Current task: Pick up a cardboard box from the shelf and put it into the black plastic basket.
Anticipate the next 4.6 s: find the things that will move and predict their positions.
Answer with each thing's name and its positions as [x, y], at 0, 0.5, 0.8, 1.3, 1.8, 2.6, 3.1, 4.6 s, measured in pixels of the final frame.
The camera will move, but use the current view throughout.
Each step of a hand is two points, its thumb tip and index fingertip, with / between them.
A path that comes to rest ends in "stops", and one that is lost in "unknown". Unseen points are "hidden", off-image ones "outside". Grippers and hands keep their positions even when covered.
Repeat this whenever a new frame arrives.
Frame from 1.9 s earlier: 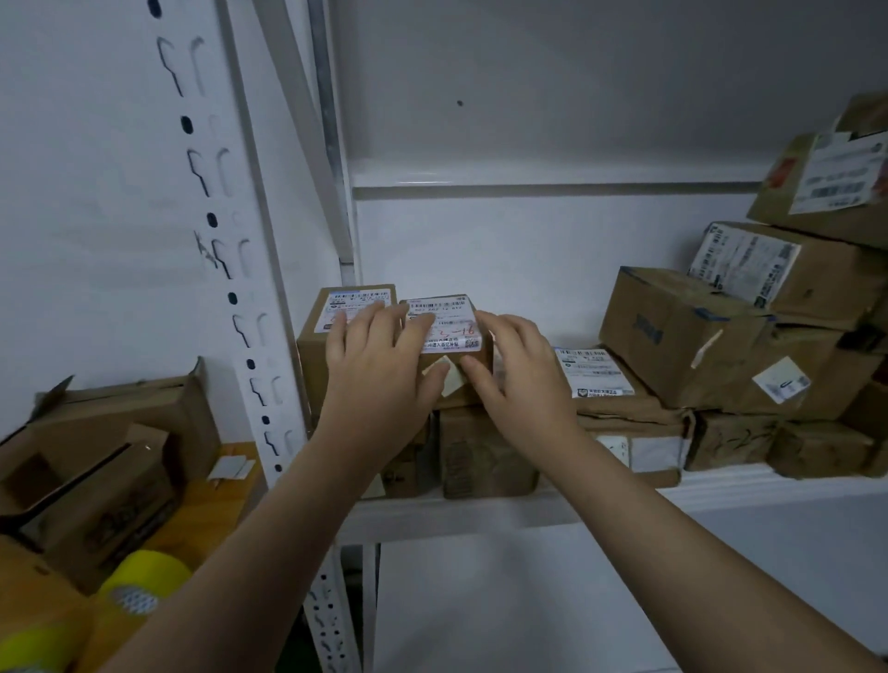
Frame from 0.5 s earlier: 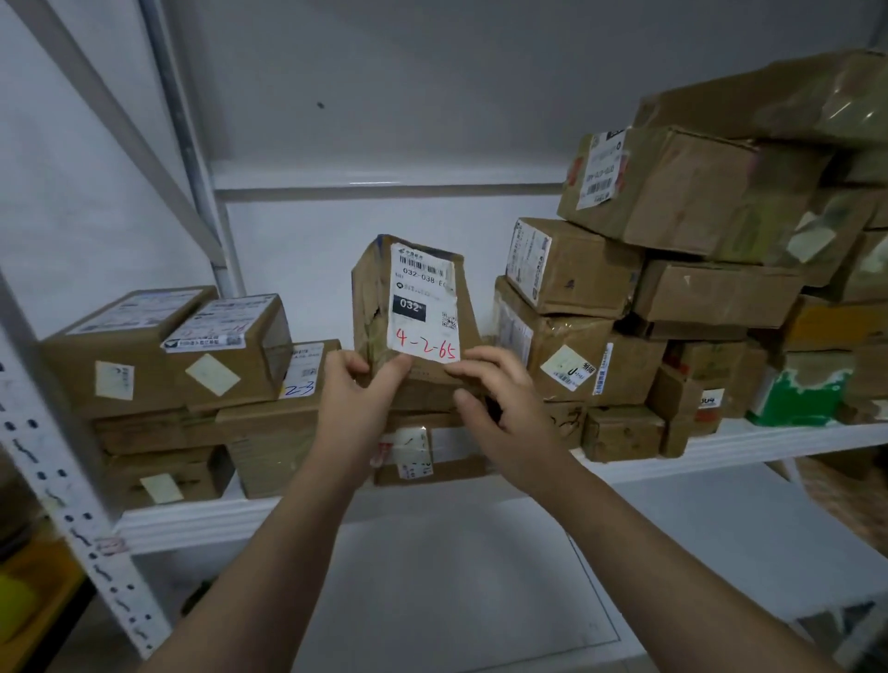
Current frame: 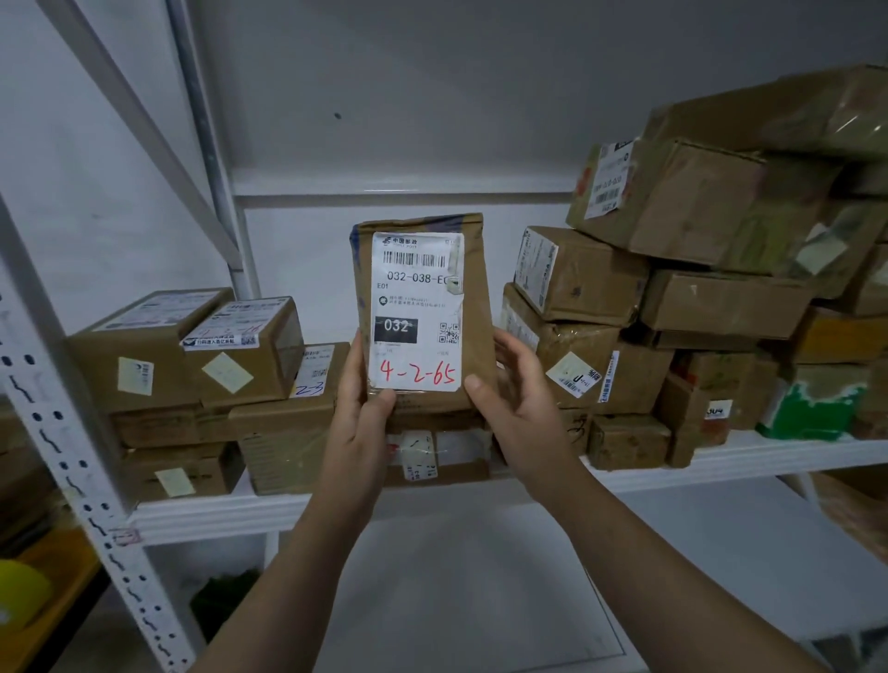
cardboard box marked 4-2-65: [423, 312] [363, 262] [217, 223] [147, 267] [119, 288] stops
flat crumpled cardboard box: [437, 419] [437, 419] [437, 419] [437, 419] [437, 419] [424, 382] [425, 412] [405, 375]
left hand: [390, 388]/[369, 326] [333, 342]/[279, 281] [163, 329]/[104, 230] [42, 290]/[63, 246] [143, 322]/[159, 286] [417, 420]/[410, 388] [391, 480]/[377, 448] [424, 381]/[425, 373]
right hand: [467, 381]/[483, 331] [373, 344]/[429, 268] [207, 325]/[249, 218] [107, 286]/[165, 228] [214, 317]/[236, 269] [453, 417]/[461, 400] [468, 468]/[491, 431] [480, 372]/[480, 347]

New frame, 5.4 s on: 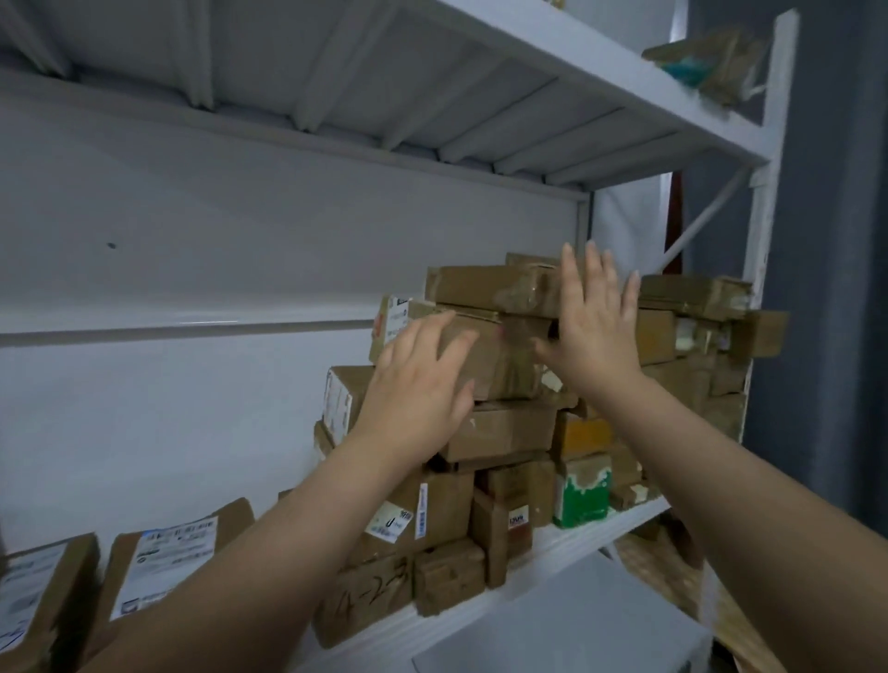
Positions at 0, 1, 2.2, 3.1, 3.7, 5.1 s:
long cardboard box marked 4-2-14: [493, 289] [448, 277] [176, 352] [93, 381] [127, 477] [153, 552]
left hand: [471, 376]/[470, 325] [470, 312]/[389, 259] [60, 519]/[39, 411] outside [3, 653]/[44, 586] [112, 662]/[126, 609]
right hand: [530, 327]/[578, 234] [482, 366]/[490, 331] [158, 349]/[281, 323] [100, 414]/[170, 351] [158, 492]/[179, 460] [173, 613]/[178, 577]

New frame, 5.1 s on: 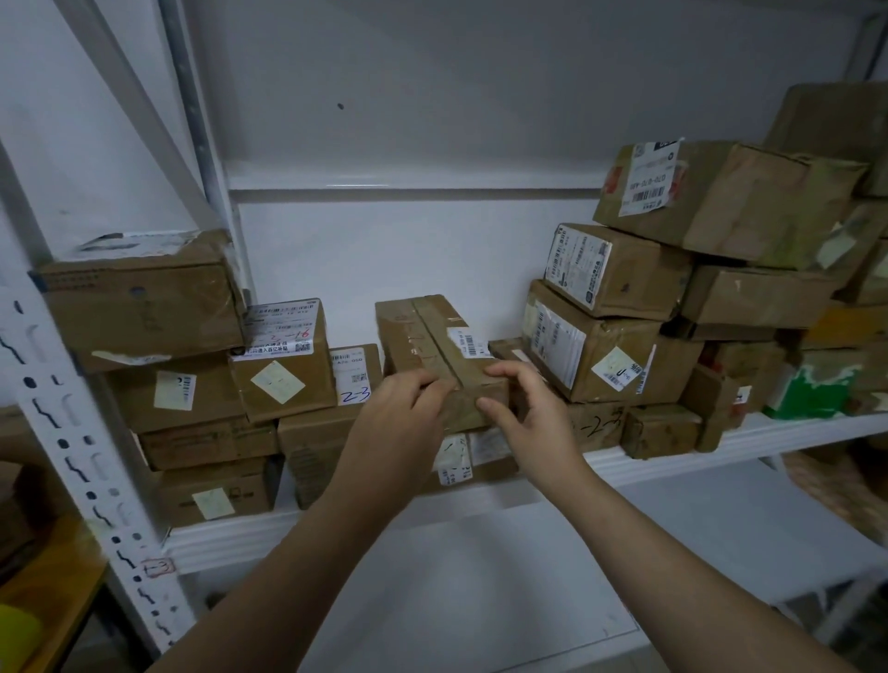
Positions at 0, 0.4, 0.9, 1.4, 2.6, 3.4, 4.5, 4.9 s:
taped cardboard box labeled 070-070-A60: [701, 198] [701, 198] [701, 198] [732, 202] [774, 186] [788, 161] [467, 296] [344, 269]
left hand: [438, 421]/[441, 389] [448, 391]/[442, 378] [627, 310]/[626, 277] [771, 182]/[726, 113] [818, 212]/[824, 125] [693, 256]/[749, 173] [476, 342]/[444, 255] [324, 302]/[301, 234]
right hand: [474, 399]/[481, 373] [483, 387]/[482, 360] [717, 291]/[719, 260] [805, 189]/[834, 146] outside outside [527, 238]/[485, 216] [360, 275]/[388, 216]

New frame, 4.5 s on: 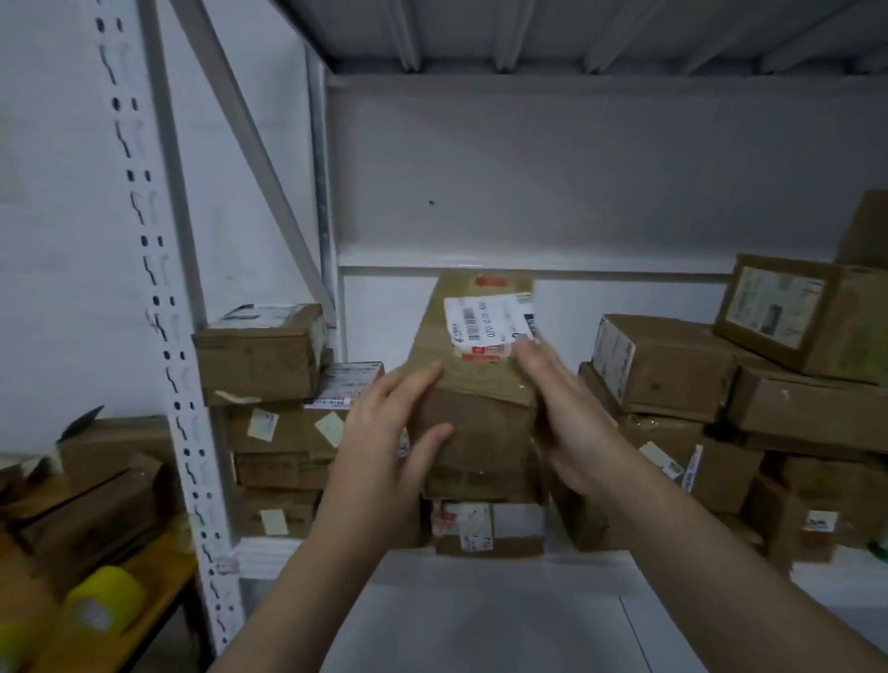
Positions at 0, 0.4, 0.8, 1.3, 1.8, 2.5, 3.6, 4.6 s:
taped cardboard box labeled 070-070-A60: [476, 382] [387, 348] [363, 354] stops
small cardboard box labeled 502-602-12-B15: [666, 366] [666, 366] [666, 366] [666, 366] [666, 366] [663, 365] [694, 350] [563, 385]
left hand: [462, 424]/[441, 354] [364, 375]/[355, 324] [350, 372]/[343, 319] [356, 363]/[348, 316] [481, 417]/[482, 380] [658, 361]/[634, 356] [677, 417]/[657, 373] [526, 448]/[524, 416]
right hand: [512, 344]/[500, 316] [393, 357]/[427, 310] [374, 359]/[406, 317] [386, 363]/[417, 312] [527, 392]/[513, 365] [706, 356]/[700, 336] [751, 433]/[762, 368] [594, 462]/[618, 413]

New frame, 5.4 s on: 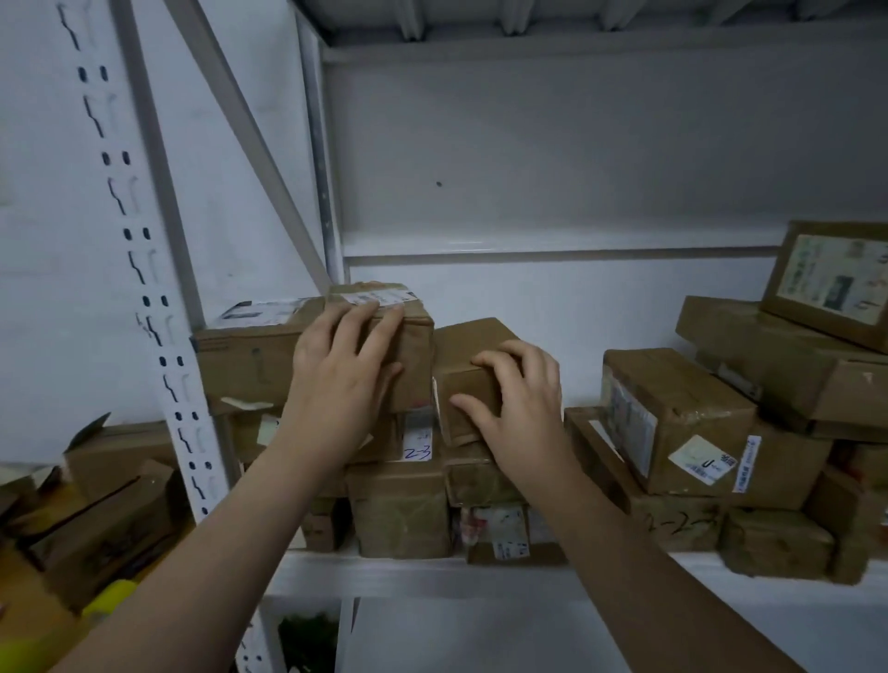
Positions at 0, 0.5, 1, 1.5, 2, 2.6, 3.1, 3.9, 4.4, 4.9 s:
small cardboard box labeled 502-602-12-B15: [479, 377] [471, 374] [470, 382] [459, 376] [492, 380] stops
cardboard box with blue-cornered label and yellow note: [676, 420] [676, 420] [676, 420] [676, 420] [676, 420] [667, 418] [665, 352] [689, 378] [690, 384] [875, 571]
left hand: [391, 355]/[384, 307] [404, 357]/[389, 308] [401, 354]/[388, 311] [407, 349]/[395, 308] [506, 346]/[492, 301] [626, 452]/[616, 425] [664, 431]/[624, 387] [702, 464]/[632, 372] [702, 466]/[614, 374] [848, 664]/[758, 512]
right hand: [452, 391]/[475, 360] [424, 403]/[475, 346] [508, 314]/[525, 337] [481, 329]/[482, 314] [553, 352]/[565, 312] [651, 419]/[698, 381] [711, 388]/[745, 355] [744, 455]/[770, 384] [749, 454]/[771, 390] outside

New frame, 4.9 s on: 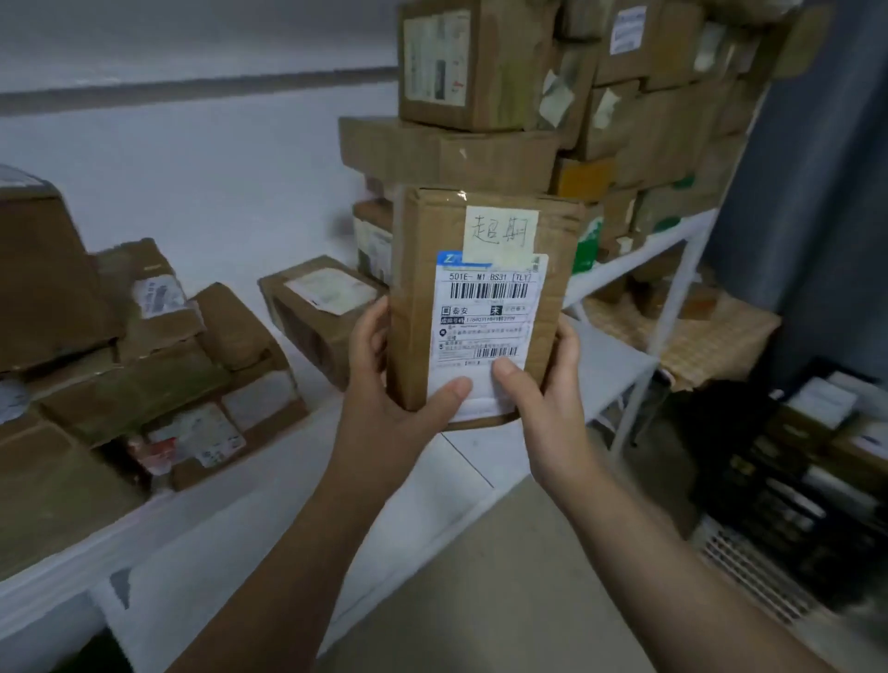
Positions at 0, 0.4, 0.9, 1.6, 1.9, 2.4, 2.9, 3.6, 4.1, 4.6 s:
cardboard box with blue-cornered label and yellow note: [481, 308] [742, 402] outside outside [852, 423] [813, 445] [805, 439] [812, 436] [864, 389] hidden
left hand: [466, 383]/[397, 298] [705, 461]/[655, 372] outside [872, 378]/[828, 363] [844, 420]/[816, 407] [789, 454]/[793, 426] [775, 455]/[793, 438] [787, 445]/[793, 432] [814, 355]/[813, 348] [752, 251]/[745, 238]
right hand: [495, 362]/[530, 306] [750, 447]/[793, 412] outside outside [887, 425]/outside [826, 460]/[839, 464] [827, 460]/[843, 459] [835, 453]/[840, 450] [877, 366]/[864, 361] [796, 236]/[785, 241]

